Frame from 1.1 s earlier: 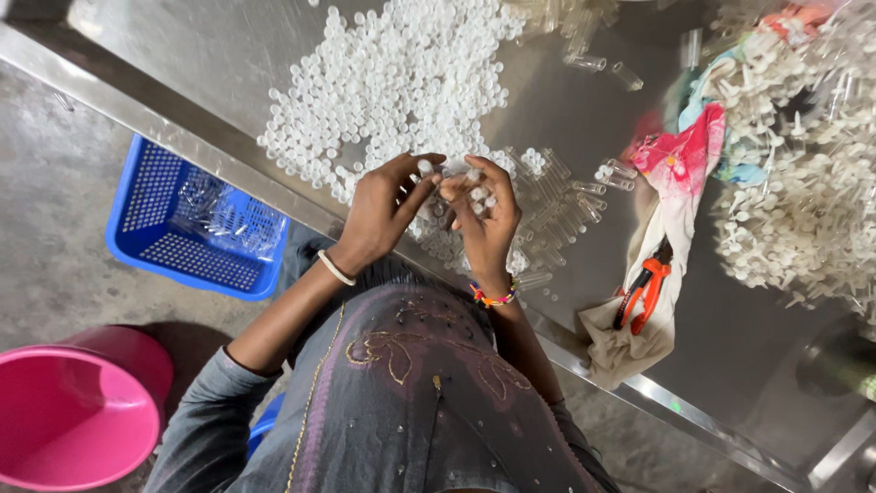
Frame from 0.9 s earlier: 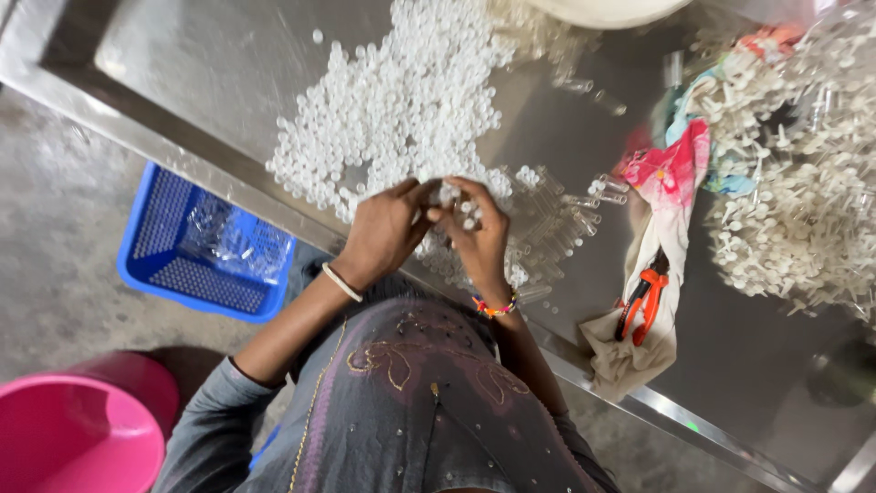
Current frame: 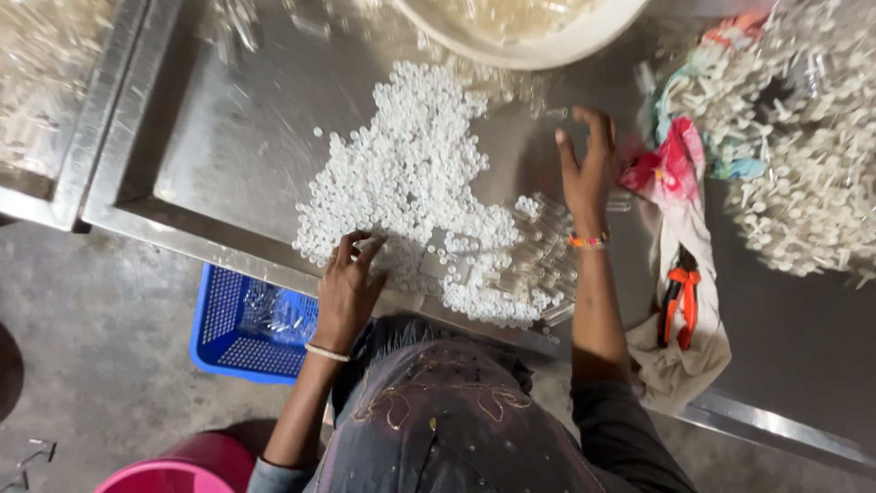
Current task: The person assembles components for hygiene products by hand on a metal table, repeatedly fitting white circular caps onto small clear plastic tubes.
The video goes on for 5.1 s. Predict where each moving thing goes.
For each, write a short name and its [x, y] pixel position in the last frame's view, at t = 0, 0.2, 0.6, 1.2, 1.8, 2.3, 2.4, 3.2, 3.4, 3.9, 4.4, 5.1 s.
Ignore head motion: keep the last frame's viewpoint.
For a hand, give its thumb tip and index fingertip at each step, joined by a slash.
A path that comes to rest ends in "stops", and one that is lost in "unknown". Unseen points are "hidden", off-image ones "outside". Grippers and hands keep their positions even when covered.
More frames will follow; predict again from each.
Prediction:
second bunch of capped clear tubes: hidden hidden hidden hidden hidden hidden hidden [470, 289] [468, 289] [463, 287] [514, 238] [471, 267]
left hand: [385, 275]/[381, 237] [377, 262]/[379, 248] [439, 272]/[434, 265] [440, 289]/[441, 279] [405, 265]/[404, 242] [399, 255]/[398, 244] [402, 257]/[401, 244] [437, 292]/[438, 279] [428, 284]/[426, 272] [408, 246]/[406, 237] [426, 273]/[429, 257] [427, 281]/[428, 262]
right hand: [560, 129]/[578, 109] [541, 204]/[547, 190] [474, 245]/[472, 220] [470, 280]/[474, 277] [438, 283]/[437, 260] [505, 251]/[506, 243] [505, 256]/[506, 242] [448, 278]/[459, 283] [430, 279]/[436, 266] [448, 272]/[454, 274] [503, 236]/[512, 227] [432, 283]/[430, 264]

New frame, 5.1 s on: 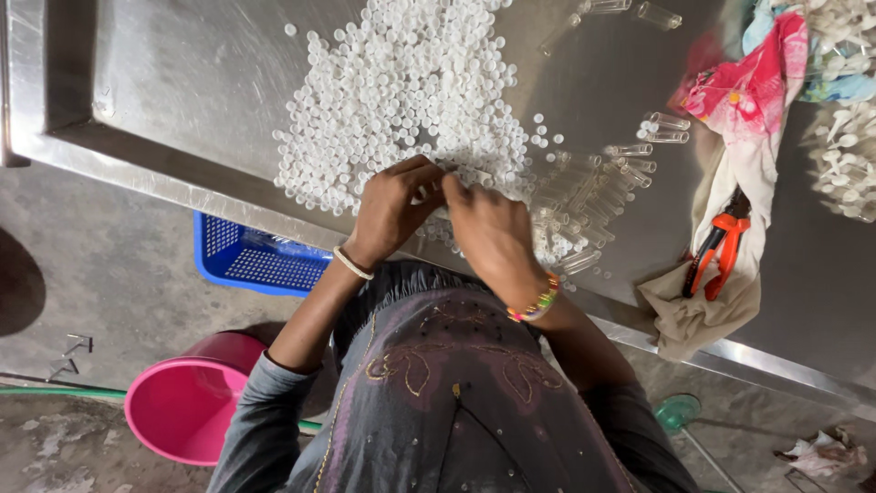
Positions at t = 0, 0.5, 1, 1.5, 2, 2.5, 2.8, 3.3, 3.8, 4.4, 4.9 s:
second bunch of capped clear tubes: [504, 186] [463, 211] [581, 100] [505, 211] [509, 209] [480, 207] [464, 205] [544, 226] [497, 215] [515, 226] [470, 214]
small clear plastic tube: [558, 36] [558, 36] [560, 99] [488, 210] [466, 205] hidden hidden hidden hidden hidden hidden
small clear plastic tube: hidden hidden hidden hidden hidden hidden hidden hidden hidden [468, 201] [458, 181]
left hand: [449, 202]/[452, 178] [431, 152]/[439, 130] [429, 148]/[424, 142] [431, 168]/[429, 155] [452, 206]/[459, 188] [440, 191]/[443, 166] [434, 170]/[436, 159] [445, 187]/[449, 176] [448, 202]/[448, 186] [429, 141]/[429, 119] [447, 160]/[442, 152]
right hand: [455, 204]/[454, 181] [442, 196]/[456, 198] [558, 92]/[576, 92] [481, 201]/[496, 198] [477, 200]/[487, 197] [448, 191]/[458, 173] [441, 204]/[454, 196] [533, 216]/[537, 201] [469, 206]/[477, 204] [485, 210]/[494, 211] [457, 209]/[465, 194]

